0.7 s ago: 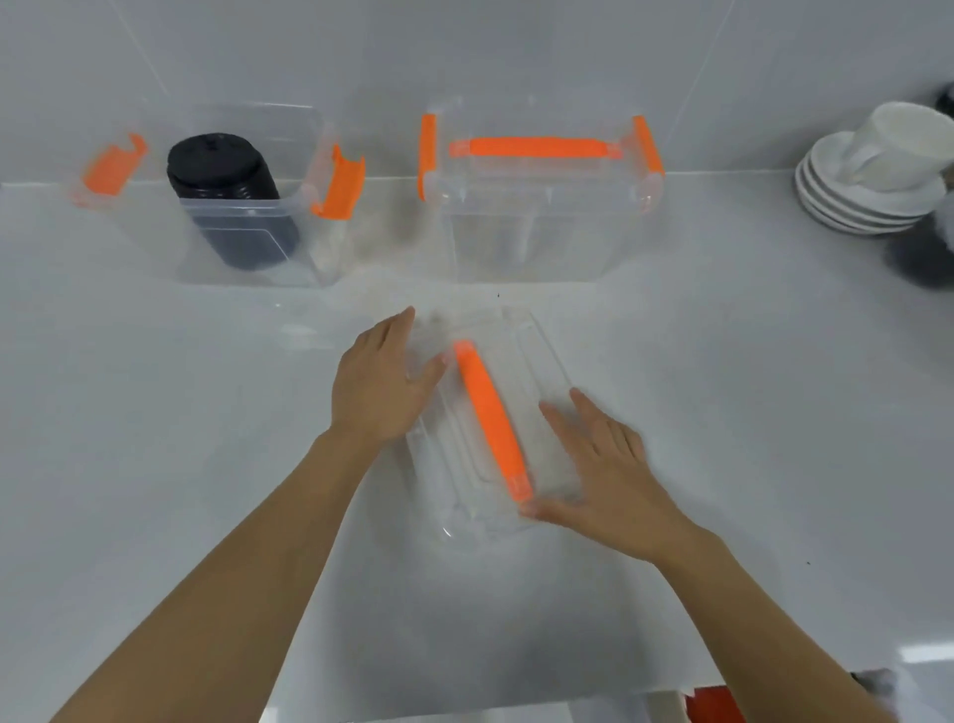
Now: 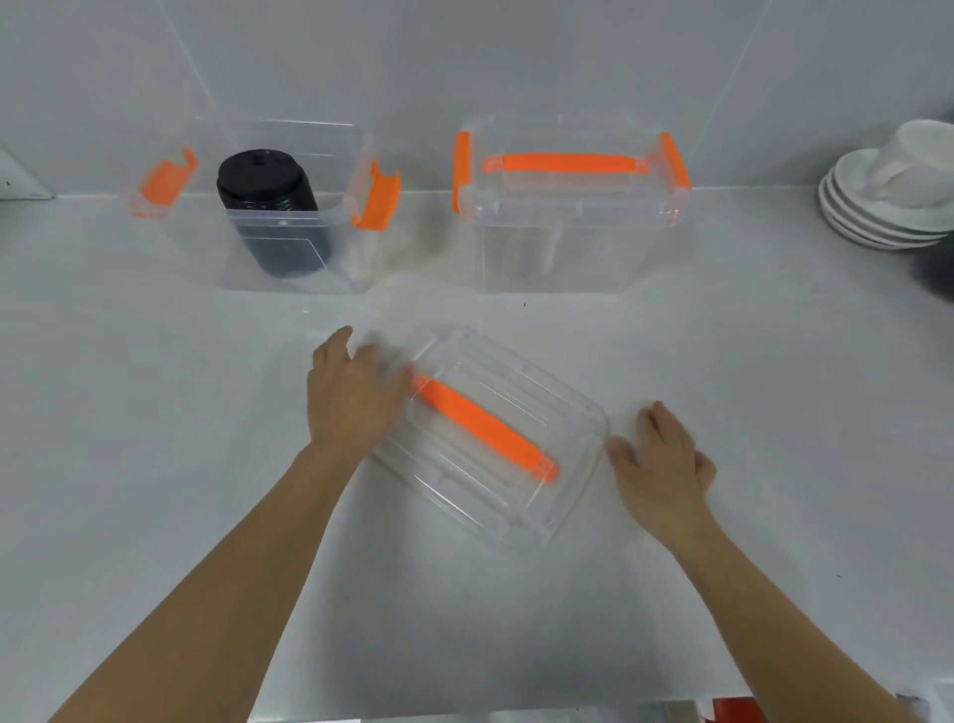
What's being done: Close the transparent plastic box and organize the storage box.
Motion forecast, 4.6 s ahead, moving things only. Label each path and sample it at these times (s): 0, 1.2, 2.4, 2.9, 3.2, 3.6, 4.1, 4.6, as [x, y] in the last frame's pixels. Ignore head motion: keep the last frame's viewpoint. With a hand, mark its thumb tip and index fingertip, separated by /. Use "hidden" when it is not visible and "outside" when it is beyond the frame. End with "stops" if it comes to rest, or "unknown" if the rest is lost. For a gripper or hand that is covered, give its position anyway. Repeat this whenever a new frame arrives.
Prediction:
transparent plastic lid with orange handle: [486, 432] [429, 312] [246, 134] [261, 170] [255, 167] [262, 176] [263, 176] [273, 183]
left hand: [405, 364]/[378, 353] [335, 293]/[274, 242] [155, 99]/[114, 83] [189, 140]/[175, 151] [183, 144]/[166, 157] [167, 145]/[175, 175] [167, 146]/[166, 165] [153, 154]/[180, 192]
right hand: [611, 436]/[639, 407] [502, 330]/[570, 247] [298, 116]/[369, 77] [320, 150]/[350, 150] [325, 152]/[342, 154] [326, 157]/[347, 160] [326, 158]/[350, 162] [346, 152]/[403, 189]

